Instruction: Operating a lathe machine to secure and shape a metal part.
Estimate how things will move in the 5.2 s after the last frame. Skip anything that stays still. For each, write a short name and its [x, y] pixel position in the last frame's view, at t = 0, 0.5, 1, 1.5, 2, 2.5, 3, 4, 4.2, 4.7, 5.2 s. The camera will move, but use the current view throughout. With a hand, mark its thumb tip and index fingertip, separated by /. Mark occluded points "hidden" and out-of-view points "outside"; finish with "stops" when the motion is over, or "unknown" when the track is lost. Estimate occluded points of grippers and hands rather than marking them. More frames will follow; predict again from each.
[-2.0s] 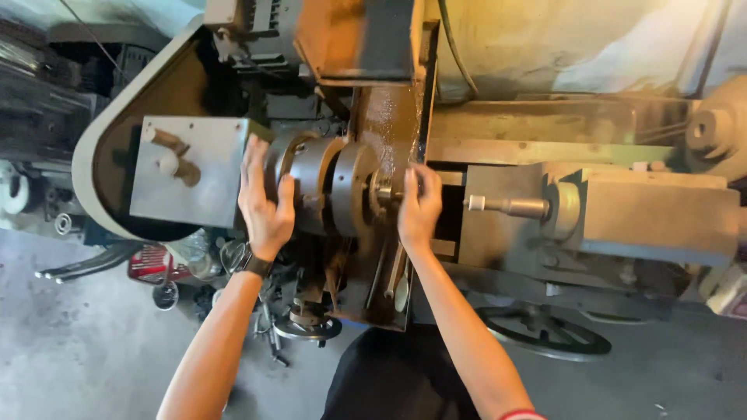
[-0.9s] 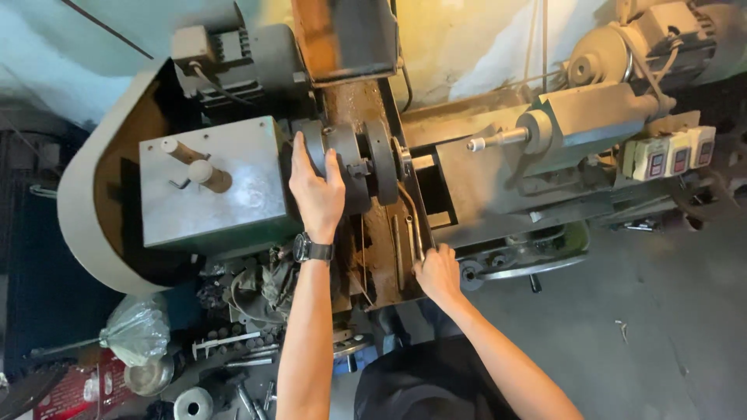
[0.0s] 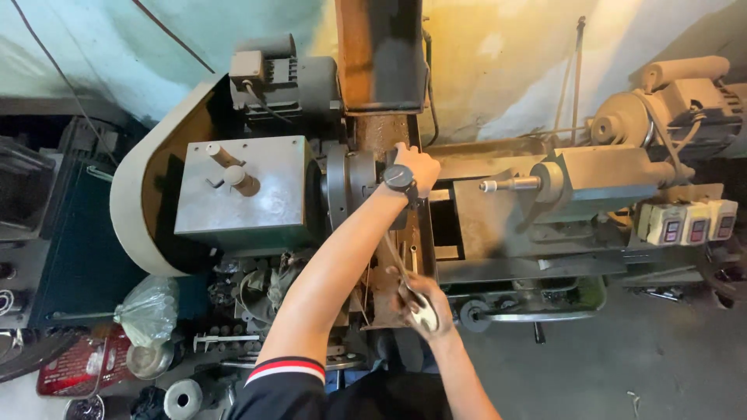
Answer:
large steel wrench: [406, 280] [384, 263] [436, 293] [443, 262] [418, 284] stops
shiny metal cylinder plug: [427, 171] [439, 166] [452, 159] [296, 193] [249, 191] stops
round lathe chuck: [360, 187] [360, 187] [360, 187] [360, 187] [389, 173] [389, 169] [431, 165] stops
green-grey hinged chuck guard: [381, 54] [381, 54] [381, 54] [381, 54] [381, 54] [381, 54] [381, 54] [367, 24] [362, 27] [396, 127] [354, 189]
left hand: [426, 183]/[428, 173] [425, 186]/[419, 179] [455, 168]/[450, 156] [310, 192]/[297, 178] [348, 138]/[324, 133] [334, 145]/[314, 148] [337, 232]/[307, 220] outside outside [400, 243]/[341, 196] [360, 312]/[343, 294]
right hand: [410, 283]/[388, 273] [383, 273]/[376, 261] [444, 311]/[435, 309] [438, 282]/[448, 270] [432, 305]/[429, 297] [441, 282]/[436, 278] [435, 282]/[429, 280] [458, 305]/[453, 306] [475, 295]/[470, 294] [468, 305]/[461, 304] [485, 337]/[478, 335]

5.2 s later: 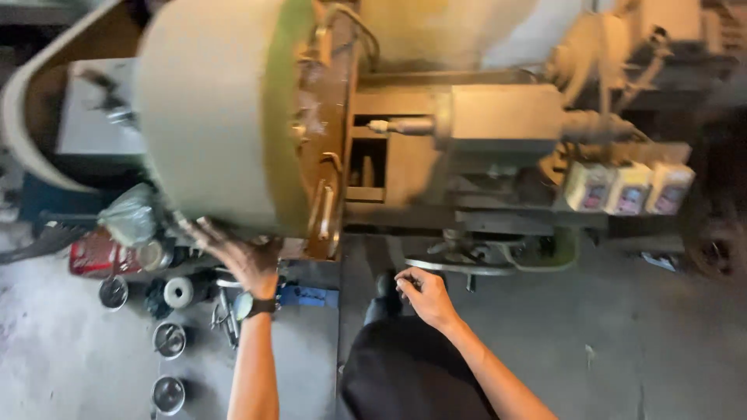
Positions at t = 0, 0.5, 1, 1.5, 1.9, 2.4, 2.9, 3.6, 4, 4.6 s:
green-grey hinged chuck guard: [228, 117] [243, 129] stops
large handwheel with crank handle: [462, 265] [441, 269] [471, 268] [470, 273] [476, 275] [474, 270] [480, 249] stops
small chrome handwheel: [263, 267] [263, 267] [263, 267] [263, 267] [263, 267] [263, 267] [263, 267] [274, 258] [263, 256] [269, 256]
left hand: [270, 240]/[228, 222] [457, 278]/[460, 250] [458, 268]/[458, 248] [449, 273]/[445, 251] [451, 277]/[446, 254] [460, 289]/[457, 262] [292, 299]/[283, 290] [293, 280]/[291, 276] [268, 279]/[265, 278] [271, 277]/[269, 275]
right hand: [402, 282]/[399, 280] [463, 278]/[469, 275] [473, 300]/[462, 311] [501, 284]/[503, 288] [422, 283]/[424, 282] [510, 284]/[519, 288] [418, 281]/[417, 275] [310, 262]/[314, 249] [302, 270]/[304, 260] [285, 289]/[285, 279]

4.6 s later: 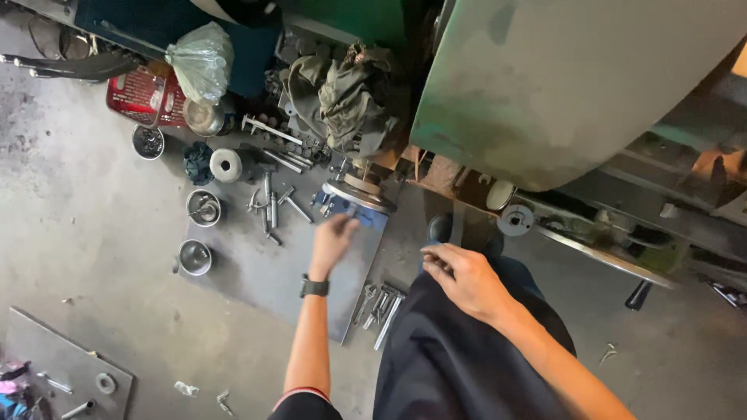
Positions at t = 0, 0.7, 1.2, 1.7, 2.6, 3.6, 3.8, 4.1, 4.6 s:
large handwheel with crank handle: [605, 257] [605, 257] [605, 257] [605, 257] [605, 257] [605, 257] [605, 257] [605, 257] [593, 272]
small chrome handwheel: [358, 196] [362, 198] [364, 198] [365, 197] [401, 236] stops
left hand: [357, 222]/[351, 216] [368, 195]/[327, 193] [341, 181]/[337, 187] [341, 178]/[348, 183] outside outside outside [568, 310]/[568, 295] [586, 312]/[584, 296]
right hand: [426, 268]/[423, 253] [430, 270]/[429, 254] [433, 270]/[432, 253] [438, 276]/[438, 259] outside outside outside [656, 307]/[655, 310] [618, 312]/[604, 315]

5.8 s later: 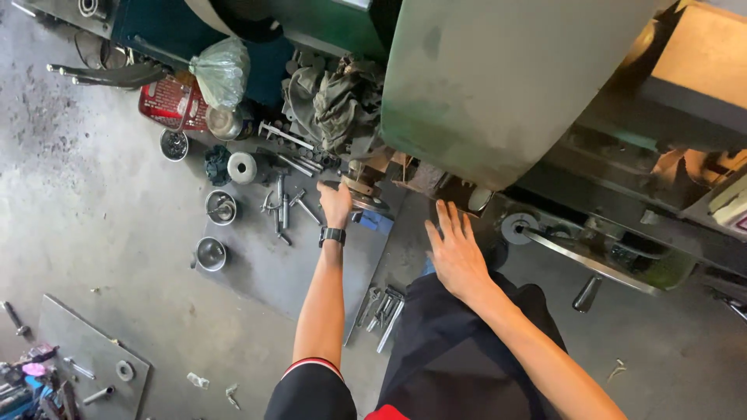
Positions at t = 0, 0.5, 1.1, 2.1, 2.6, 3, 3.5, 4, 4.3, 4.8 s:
large handwheel with crank handle: [589, 261] [589, 261] [589, 261] [581, 273] [593, 276] [584, 272] [569, 262] [586, 270] [594, 276] [572, 266]
small chrome handwheel: [360, 198] [360, 196] [357, 199] [353, 213] stops
left hand: [342, 181]/[317, 180] [340, 180]/[322, 181] [339, 181]/[323, 182] [692, 196]/outside [676, 196]/outside [672, 195]/outside [676, 195]/outside [669, 193]/outside [671, 193]/outside [666, 196]/outside
right hand: [428, 254]/[429, 220] [430, 254]/[431, 225] [431, 256]/[433, 228] [605, 307]/[626, 304] [575, 293]/[569, 302] [507, 262]/[502, 271] [600, 297]/[597, 306] [509, 261]/[504, 271] [546, 282]/[540, 289] [599, 303]/[599, 310]

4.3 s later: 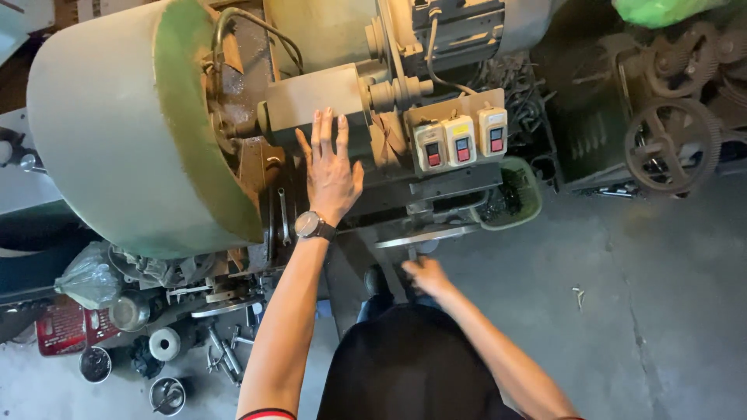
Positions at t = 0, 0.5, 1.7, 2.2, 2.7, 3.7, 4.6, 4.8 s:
small chrome handwheel: [225, 307] [225, 307] [225, 307] [241, 302] [247, 299] [228, 312] stops
left hand: [360, 166]/[341, 114] [361, 169]/[340, 116] [325, 295]/[318, 278] [219, 296]/[216, 312] [224, 298]/[219, 311] [358, 231]/[350, 205] [371, 170]/[348, 119] [367, 172]/[347, 122]
right hand: [406, 261]/[409, 269] [462, 250]/[470, 254] [451, 254]/[461, 245] [292, 305]/[272, 270] [296, 306]/[275, 270] [482, 243]/[488, 238] [395, 268]/[401, 277] [384, 271]/[389, 283]

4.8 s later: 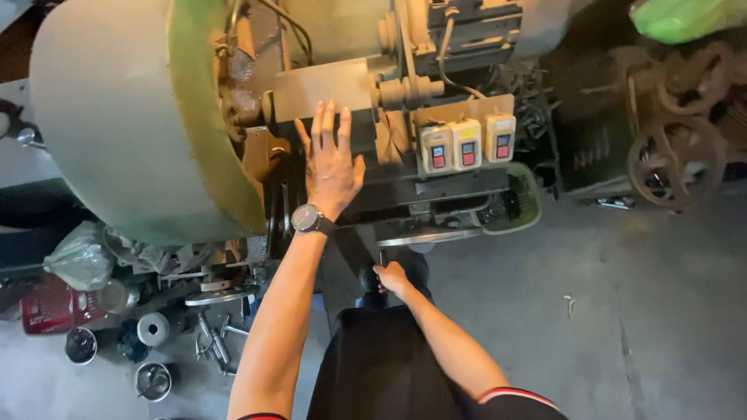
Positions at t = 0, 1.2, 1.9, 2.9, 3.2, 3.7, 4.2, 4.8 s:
right hand: [375, 265]/[379, 276] [375, 265]/[380, 277] [469, 251]/[472, 256] [452, 259]/[455, 265] [472, 253]/[473, 260] [381, 267]/[383, 274] [446, 259]/[449, 265] [432, 263]/[434, 268]

